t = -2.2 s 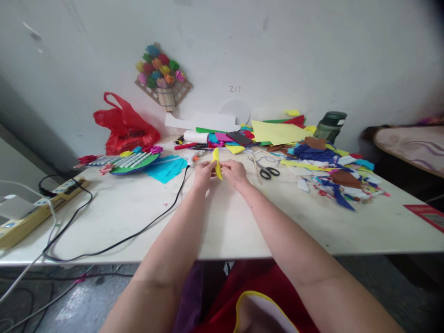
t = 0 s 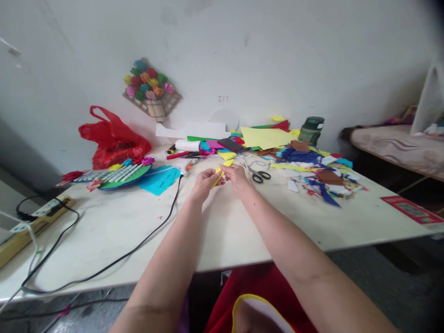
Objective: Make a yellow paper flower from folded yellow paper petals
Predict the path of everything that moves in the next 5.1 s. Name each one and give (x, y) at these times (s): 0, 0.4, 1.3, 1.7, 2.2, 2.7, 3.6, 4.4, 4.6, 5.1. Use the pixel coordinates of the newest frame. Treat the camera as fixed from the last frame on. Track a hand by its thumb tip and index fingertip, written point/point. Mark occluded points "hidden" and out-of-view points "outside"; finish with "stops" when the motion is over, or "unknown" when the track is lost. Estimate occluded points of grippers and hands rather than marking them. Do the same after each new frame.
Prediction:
folded yellow paper petal bundle: (218, 176) (218, 174) (227, 166) (220, 167) (213, 163) (216, 161) (224, 168) (203, 165) (209, 166) (212, 168)
thin pale string: (254, 165) (254, 165) (254, 165) (254, 165) (254, 165) (243, 161) (235, 161) (221, 167) (224, 167) (227, 163)
black-handled scissors: (257, 175) (257, 175) (257, 175) (257, 175) (257, 175) (274, 171) stops
thin wooden stick: (248, 171) (248, 171) (247, 159) (244, 165) (224, 170) (225, 174) stops
left hand: (224, 172)/(219, 178) (223, 172)/(219, 178) (230, 166)/(225, 172) (222, 169)/(219, 175) (212, 163)/(212, 164) (216, 160)/(215, 164) (221, 170)/(224, 169) (202, 163)/(201, 168) (207, 165)/(205, 170) (211, 167)/(209, 172)
right hand: (219, 165)/(226, 171) (219, 165)/(226, 172) (244, 160)/(242, 162) (242, 177)/(242, 173) (225, 173)/(223, 171) (253, 169)/(250, 171) (234, 156)/(235, 156) (236, 158)/(238, 161) (239, 157)/(241, 155) (246, 145)/(245, 141)

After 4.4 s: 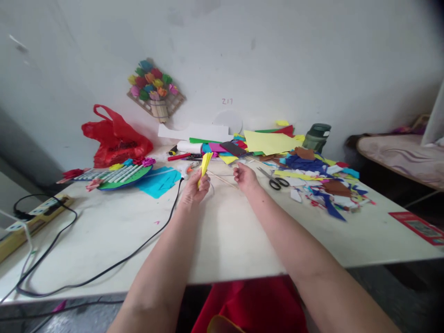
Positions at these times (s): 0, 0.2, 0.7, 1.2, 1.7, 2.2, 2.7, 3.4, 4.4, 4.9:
folded yellow paper petal bundle: (204, 169) (210, 170) (213, 173) (206, 168) (212, 171) (212, 172) (214, 173) (216, 176) (224, 187) (229, 193)
thin pale string: (222, 176) (222, 177) (224, 175) (234, 173) (236, 164) (236, 181) (220, 200) (219, 208) (219, 213) (218, 218)
left hand: (203, 167)/(202, 172) (208, 169)/(206, 175) (212, 172)/(209, 176) (205, 169)/(202, 173) (211, 172)/(207, 175) (212, 172)/(208, 175) (214, 173)/(211, 176) (217, 174)/(212, 180) (225, 190)/(219, 192) (227, 193)/(223, 194)
right hand: (238, 163)/(240, 166) (242, 162)/(243, 160) (249, 151)/(248, 146) (270, 149)/(272, 147) (267, 142)/(260, 130) (271, 159)/(272, 158) (221, 180)/(217, 177) (219, 180)/(225, 183) (226, 180)/(227, 180) (227, 185)/(229, 184)

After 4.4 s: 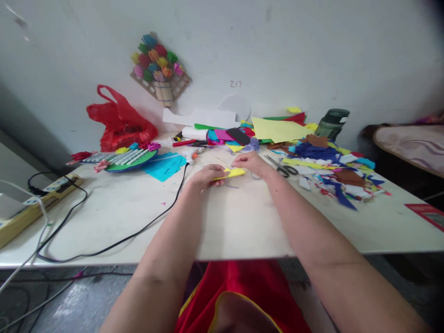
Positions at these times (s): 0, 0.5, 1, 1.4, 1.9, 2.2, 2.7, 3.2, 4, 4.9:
folded yellow paper petal bundle: (230, 173) (234, 178) (234, 171) (227, 163) (225, 164) stops
left hand: (231, 175)/(224, 178) (233, 178)/(229, 180) (232, 172)/(228, 174) (225, 162)/(225, 165) stops
right hand: (232, 165)/(233, 166) (233, 170)/(234, 170) (236, 167)/(236, 167) (231, 165)/(233, 165) (232, 163)/(229, 164) (233, 161)/(228, 157) (232, 161)/(228, 152) (232, 159)/(230, 156) (231, 161)/(230, 150) (231, 160)/(234, 152)

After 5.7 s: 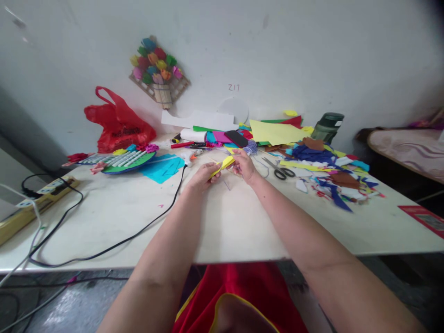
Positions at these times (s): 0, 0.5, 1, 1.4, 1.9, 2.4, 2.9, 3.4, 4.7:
folded yellow paper petal bundle: (223, 166) (221, 167) (222, 169) (225, 163) (232, 170) (232, 170) (226, 158) stops
left hand: (223, 164)/(219, 169) (223, 164)/(220, 169) (225, 167)/(221, 171) (223, 165)/(219, 169) (229, 171)/(225, 175) (229, 172)/(225, 175) (225, 160)/(220, 165) stops
right hand: (231, 153)/(232, 153) (224, 161)/(230, 164) (223, 162)/(230, 164) (234, 163)/(237, 164) (230, 164)/(231, 165) (230, 165)/(233, 166) (225, 164)/(224, 165) (224, 161)/(226, 169) (223, 163)/(230, 170)

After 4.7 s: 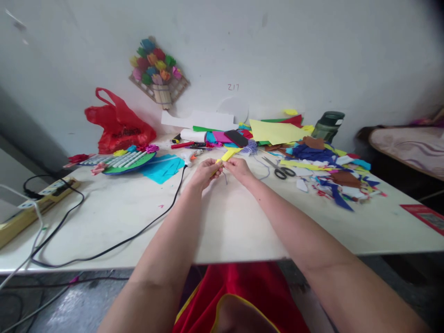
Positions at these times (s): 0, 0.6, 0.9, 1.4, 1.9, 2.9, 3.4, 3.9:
folded yellow paper petal bundle: (225, 157) (226, 160) (231, 168) (233, 172) (233, 170) (224, 159) (222, 163) (229, 173)
left hand: (224, 162)/(218, 166) (222, 164)/(218, 167) (228, 171)/(225, 172) (231, 173)/(227, 176) (232, 173)/(227, 175) (223, 160)/(219, 166) (223, 165)/(219, 167) (228, 176)/(225, 176)

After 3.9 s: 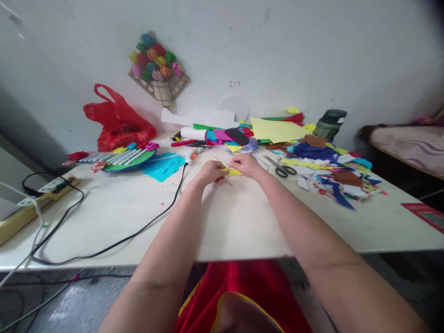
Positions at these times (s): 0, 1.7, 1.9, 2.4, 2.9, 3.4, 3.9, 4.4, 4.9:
folded yellow paper petal bundle: (230, 171) (227, 159) (227, 161) (227, 159) (229, 164) (228, 165) (227, 168) stops
thin pale string: (228, 178) (230, 172) (231, 171) (232, 170) (238, 172) (237, 172) stops

